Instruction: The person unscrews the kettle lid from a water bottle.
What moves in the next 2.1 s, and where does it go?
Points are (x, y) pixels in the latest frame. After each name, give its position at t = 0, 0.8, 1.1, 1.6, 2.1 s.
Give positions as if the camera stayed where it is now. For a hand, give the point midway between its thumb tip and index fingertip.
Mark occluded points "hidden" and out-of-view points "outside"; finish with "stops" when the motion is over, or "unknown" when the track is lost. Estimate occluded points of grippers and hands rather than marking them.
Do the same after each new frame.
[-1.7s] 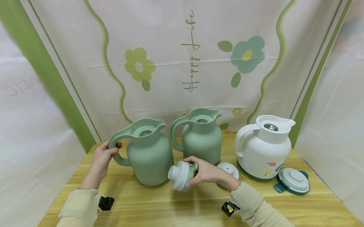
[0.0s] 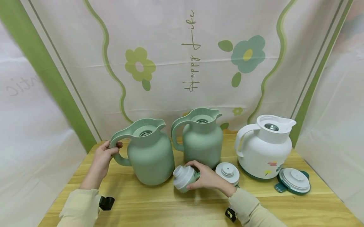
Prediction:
right hand: (186, 178) (186, 184) (185, 185) stops

